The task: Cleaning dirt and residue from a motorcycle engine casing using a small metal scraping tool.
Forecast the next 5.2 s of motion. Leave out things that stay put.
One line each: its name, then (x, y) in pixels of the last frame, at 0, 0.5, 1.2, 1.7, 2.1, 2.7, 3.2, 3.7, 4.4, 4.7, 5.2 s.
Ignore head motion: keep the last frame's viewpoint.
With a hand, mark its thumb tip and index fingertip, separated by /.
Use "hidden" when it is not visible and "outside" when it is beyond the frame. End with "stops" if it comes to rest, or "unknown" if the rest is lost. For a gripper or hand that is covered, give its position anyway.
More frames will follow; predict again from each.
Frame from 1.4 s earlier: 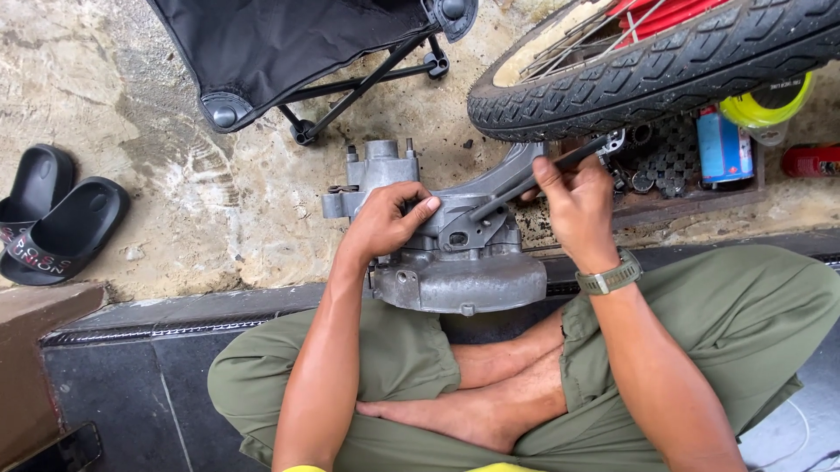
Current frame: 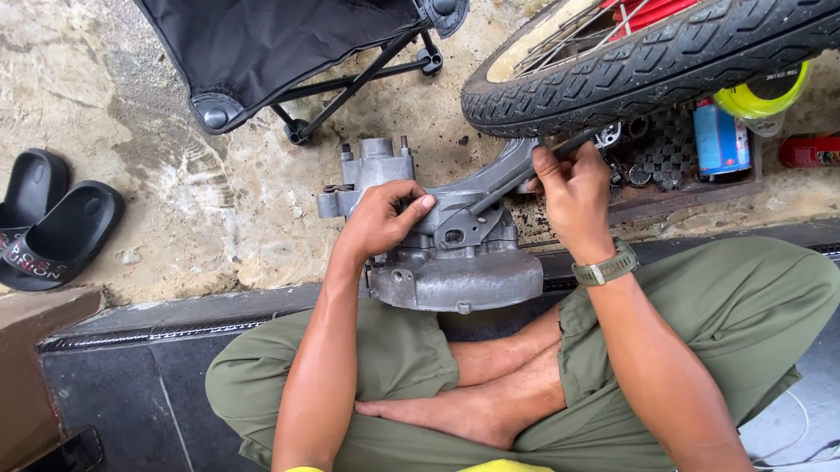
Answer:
slim dark metal scraping tool: (530, 172) (506, 196) (518, 187) (517, 185) (519, 187) (516, 183) (531, 174) (535, 172) (528, 178) (529, 176) (535, 171)
right hand: (540, 150)/(544, 165) (508, 175)/(517, 187) (517, 173)/(522, 188) (515, 169)/(524, 184) (515, 170)/(523, 187) (520, 161)/(524, 176) (541, 150)/(537, 166) (546, 151)/(545, 164) (536, 155)/(535, 165) (538, 150)/(537, 161) (544, 147)/(544, 159)

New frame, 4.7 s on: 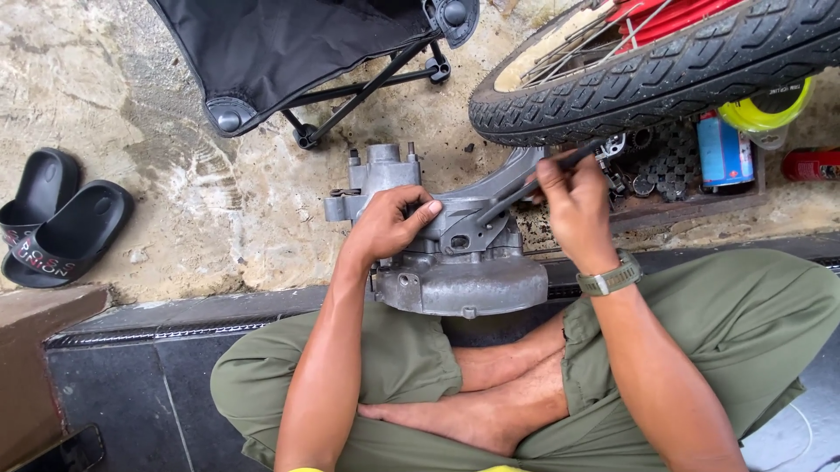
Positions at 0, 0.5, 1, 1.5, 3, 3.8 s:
slim dark metal scraping tool: (535, 184) (542, 178) (533, 184) (532, 190) (539, 310) (467, 259)
left hand: (439, 205)/(435, 214) (439, 205)/(435, 215) (438, 205)/(434, 215) (440, 208)/(437, 218) (384, 251)/(405, 245) (416, 303)/(401, 260)
right hand: (545, 158)/(544, 169) (552, 156)/(551, 167) (539, 161)/(540, 172) (531, 172)/(536, 180) (561, 329)/(540, 310) (477, 259)/(471, 254)

